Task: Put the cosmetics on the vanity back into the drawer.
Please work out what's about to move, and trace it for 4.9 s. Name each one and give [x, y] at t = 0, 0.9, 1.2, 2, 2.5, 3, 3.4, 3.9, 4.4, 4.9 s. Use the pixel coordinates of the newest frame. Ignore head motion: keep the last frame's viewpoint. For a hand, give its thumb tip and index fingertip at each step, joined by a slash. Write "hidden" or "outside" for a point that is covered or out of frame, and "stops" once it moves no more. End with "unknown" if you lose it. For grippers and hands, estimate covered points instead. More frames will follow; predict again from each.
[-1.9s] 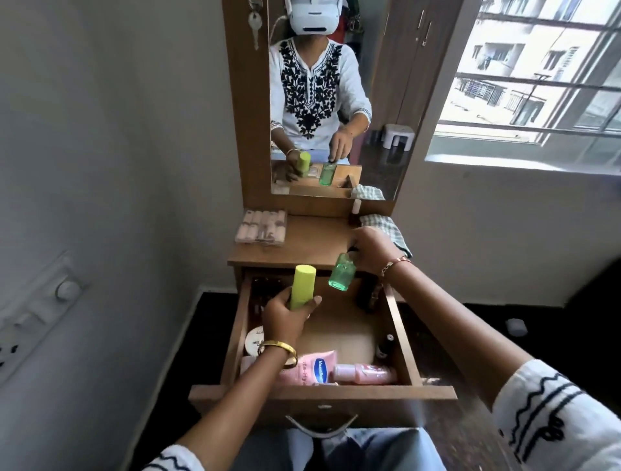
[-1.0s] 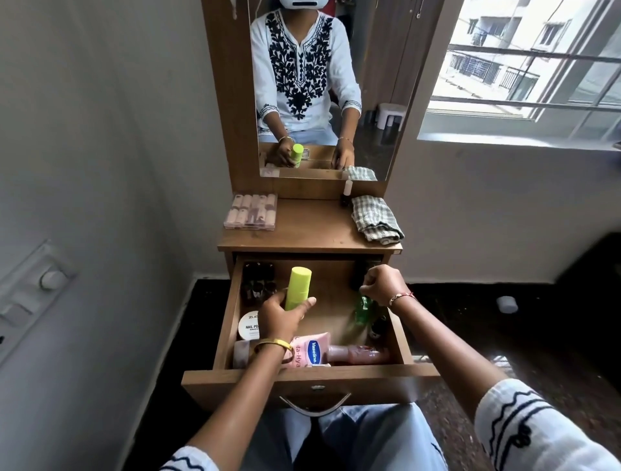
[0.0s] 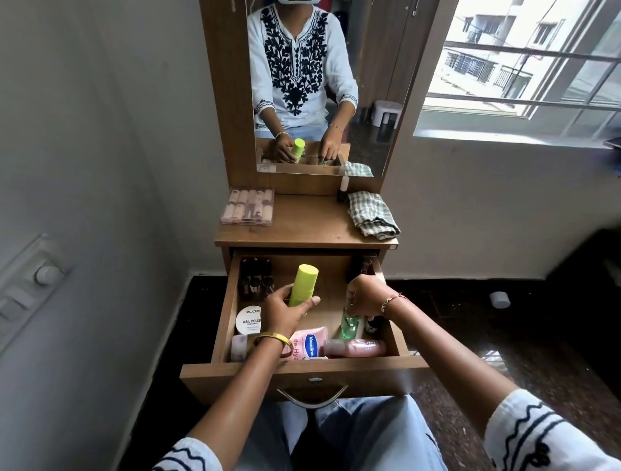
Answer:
lime-yellow cylindrical bottle: [303, 286] [303, 287] [303, 287] [308, 289] [321, 296] [374, 295] [370, 308] stops
left hand: [317, 297]/[298, 285] [318, 298]/[299, 285] [319, 298]/[300, 285] [323, 303]/[306, 286] [336, 315]/[329, 294] [310, 298]/[311, 294] [308, 299]/[312, 296] [308, 299]/[313, 296] [257, 244]/[264, 240] [220, 214]/[216, 221]
right hand: [350, 312]/[351, 311] [365, 291]/[368, 299] [379, 309]/[373, 306] [380, 313]/[376, 310] [318, 287]/[321, 276] [373, 287]/[378, 278] [369, 299]/[368, 288] [346, 288]/[346, 280] [296, 236]/[297, 244] [266, 212]/[270, 222]

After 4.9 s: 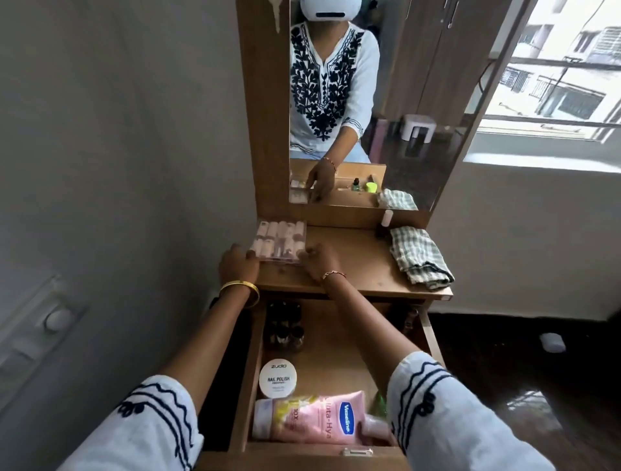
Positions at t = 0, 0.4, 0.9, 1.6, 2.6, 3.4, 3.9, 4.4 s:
clear case of pink lipsticks: [279, 241] [280, 243] [316, 248] [365, 326] [360, 347] [357, 351] stops
left hand: [249, 251]/[243, 257] [258, 248]/[255, 261] [296, 263]/[289, 251] [340, 346]/[339, 338] [341, 358]/[341, 364] [336, 362]/[344, 369] [345, 310]/[354, 306] [353, 241]/[364, 239]
right hand: [300, 251]/[303, 260] [298, 249]/[301, 263] [339, 269]/[345, 253] [387, 341]/[396, 330] [387, 346]/[385, 351] [392, 347]/[383, 340] [382, 297]/[380, 293] [394, 218]/[385, 204]

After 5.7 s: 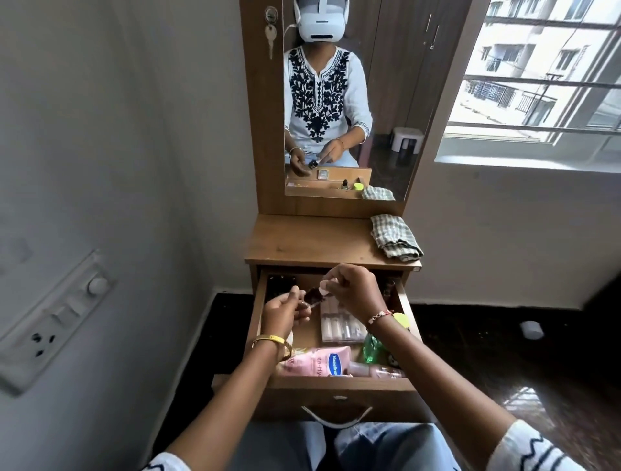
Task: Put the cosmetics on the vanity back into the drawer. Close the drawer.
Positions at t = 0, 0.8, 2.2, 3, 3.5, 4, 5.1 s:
dark nail polish with pale pink cap: [316, 294] [304, 297] [303, 292] [303, 292] [303, 292] [303, 292] hidden
wooden drawer with metal handle: [339, 398] [339, 398] [339, 398] [336, 385] [335, 380] [332, 345] [328, 284]
left hand: [296, 288]/[306, 295] [252, 302]/[263, 302] [277, 328]/[290, 330] [266, 376]/[274, 391] [288, 359]/[280, 363] [291, 320]/[285, 330] [307, 285]/[303, 276]
right hand: [323, 283]/[324, 284] [314, 293]/[303, 292] [358, 328]/[354, 331] [401, 373]/[426, 392] [384, 366]/[403, 373] [377, 323]/[395, 339] [359, 286]/[366, 276]

